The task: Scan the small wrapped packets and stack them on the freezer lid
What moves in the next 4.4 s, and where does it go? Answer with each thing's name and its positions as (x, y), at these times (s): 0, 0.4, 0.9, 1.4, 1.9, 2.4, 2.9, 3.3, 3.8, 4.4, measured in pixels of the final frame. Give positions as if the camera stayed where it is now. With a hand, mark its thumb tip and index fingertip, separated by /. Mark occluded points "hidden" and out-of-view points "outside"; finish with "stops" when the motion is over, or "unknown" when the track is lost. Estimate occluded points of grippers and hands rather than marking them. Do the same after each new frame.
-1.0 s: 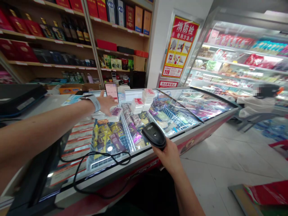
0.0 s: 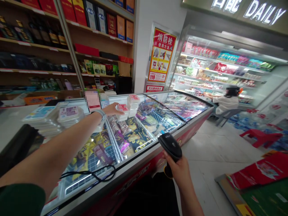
black handheld barcode scanner: (170, 147) (162, 134) (136, 118) (132, 123) (130, 123) (131, 123) (131, 123) (130, 123) (132, 124) (134, 125)
red-label wrapped packet: (122, 108) (117, 114) (109, 117) (108, 117) (109, 118) (109, 118) (108, 118) (108, 117) (100, 118) (106, 125)
left hand: (124, 113)/(121, 104) (112, 123)/(116, 105) (104, 127)/(108, 106) (102, 127)/(107, 106) (104, 127)/(108, 108) (102, 126)/(106, 108) (100, 126)/(105, 107) (98, 125)/(105, 106) (96, 125)/(97, 108) (95, 122)/(103, 114)
right hand: (164, 152)/(164, 153) (156, 143)/(158, 140) (140, 125)/(138, 121) (136, 130)/(134, 126) (134, 131)/(134, 126) (134, 132)/(134, 125) (134, 131)/(134, 126) (134, 131)/(133, 126) (136, 132)/(135, 128) (138, 133)/(137, 129)

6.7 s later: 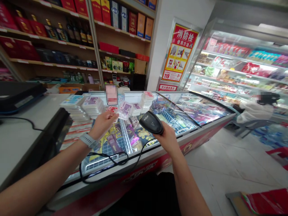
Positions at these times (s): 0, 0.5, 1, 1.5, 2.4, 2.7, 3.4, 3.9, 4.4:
black handheld barcode scanner: (151, 123) (136, 125) (134, 126) (136, 125) (155, 124) (161, 125) (151, 127) (139, 130) (136, 130)
purple-label wrapped packet: hidden (117, 117) (115, 117) (112, 113) (109, 110) stops
purple-label wrapped packet: (137, 106) (137, 106) (137, 106) (137, 106) (137, 106) (137, 106) (129, 115) (119, 119) (118, 119)
right hand: (154, 133)/(155, 130) (139, 133)/(141, 131) (138, 133)/(139, 131) (140, 132)/(141, 131) (155, 132)/(156, 129) (161, 135)/(161, 131) (153, 137)/(155, 134) (142, 138)/(143, 136) (140, 137)/(141, 137)

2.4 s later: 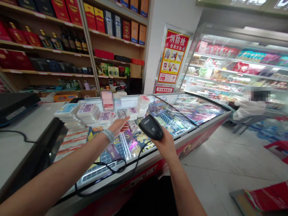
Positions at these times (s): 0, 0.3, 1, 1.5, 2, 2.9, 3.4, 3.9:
black handheld barcode scanner: (151, 128) (157, 129) (148, 131) (135, 135) (132, 135) stops
purple-label wrapped packet: (133, 111) (133, 111) (125, 120) (115, 124) stops
left hand: (131, 117)/(128, 122) (133, 112)/(131, 114) (122, 123)/(119, 128) (110, 130)/(107, 133) stops
right hand: (152, 136)/(153, 132) (158, 138)/(158, 134) (150, 141)/(151, 138) (139, 142)/(140, 141) (137, 142)/(138, 141) (138, 142)/(139, 141) (137, 142)/(138, 142) (139, 142)/(137, 139)

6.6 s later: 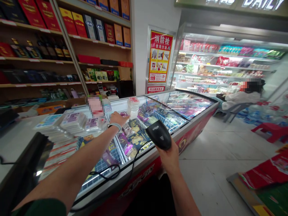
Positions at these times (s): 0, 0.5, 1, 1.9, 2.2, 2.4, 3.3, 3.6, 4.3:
black handheld barcode scanner: (158, 135) (155, 136) (140, 136) (125, 138) (125, 138) (124, 139) (130, 137) (133, 137) (139, 137)
purple-label wrapped packet: (123, 115) (123, 116) (109, 127) (103, 128) (103, 128) (103, 128) (91, 119) (95, 120) (91, 121)
left hand: (129, 115)/(120, 114) (126, 119)/(120, 115) (101, 131)/(106, 130) (88, 134)/(99, 131) (89, 136)/(99, 131) (88, 135)/(98, 131) (93, 126)/(89, 121) (107, 125)/(104, 120) (129, 118)/(117, 116)
right hand: (157, 142)/(159, 134) (155, 144)/(156, 136) (144, 144)/(143, 140) (131, 144)/(130, 143) (130, 144)/(130, 143) (130, 145)/(129, 143) (136, 144)/(135, 141) (139, 143)/(138, 141) (142, 144)/(143, 143)

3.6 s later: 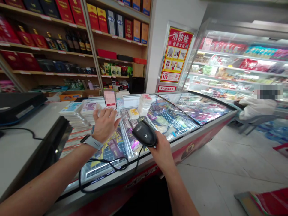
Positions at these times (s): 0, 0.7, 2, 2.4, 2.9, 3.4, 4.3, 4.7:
black handheld barcode scanner: (145, 134) (151, 134) (139, 136) (138, 135) (139, 135) (140, 135) (150, 134) (157, 135)
yellow-label wrapped packet: (134, 112) (134, 112) (117, 122) (117, 122) (118, 123) (105, 111) stops
left hand: (120, 119)/(118, 113) (140, 114)/(129, 111) (112, 132)/(109, 119) (112, 132)/(109, 120) (113, 133)/(110, 120) (108, 120)/(99, 111) (136, 123)/(127, 113) (141, 117)/(129, 109)
right hand: (150, 141)/(150, 139) (153, 142)/(155, 141) (144, 145)/(143, 140) (142, 144)/(141, 139) (142, 144)/(141, 137) (144, 144)/(143, 139) (152, 143)/(152, 138) (158, 145)/(157, 136)

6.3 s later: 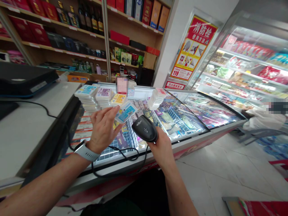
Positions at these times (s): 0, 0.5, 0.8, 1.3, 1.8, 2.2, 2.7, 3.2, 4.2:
black handheld barcode scanner: (145, 129) (146, 129) (147, 129) (156, 131) (178, 131) (194, 136) (192, 136) (162, 135) (156, 134)
blue-label wrapped packet: (126, 113) (126, 113) (123, 109) (121, 97) stops
red-label wrapped packet: (161, 92) (161, 92) (161, 92) (161, 92) (161, 92) (161, 92) (162, 94) (137, 114) (136, 117)
left hand: (122, 122)/(120, 107) (123, 123)/(120, 107) (122, 120)/(116, 103) (125, 103)/(120, 97) (156, 102)/(145, 93) (168, 96)/(155, 88) (164, 101)/(160, 90) (133, 125)/(133, 109) (132, 127)/(131, 112)
right hand: (150, 137)/(149, 135) (151, 138)/(150, 135) (152, 138)/(151, 135) (160, 141)/(159, 137) (176, 141)/(177, 134) (187, 141)/(189, 135) (185, 141)/(186, 135) (165, 144)/(165, 140) (159, 142)/(159, 137)

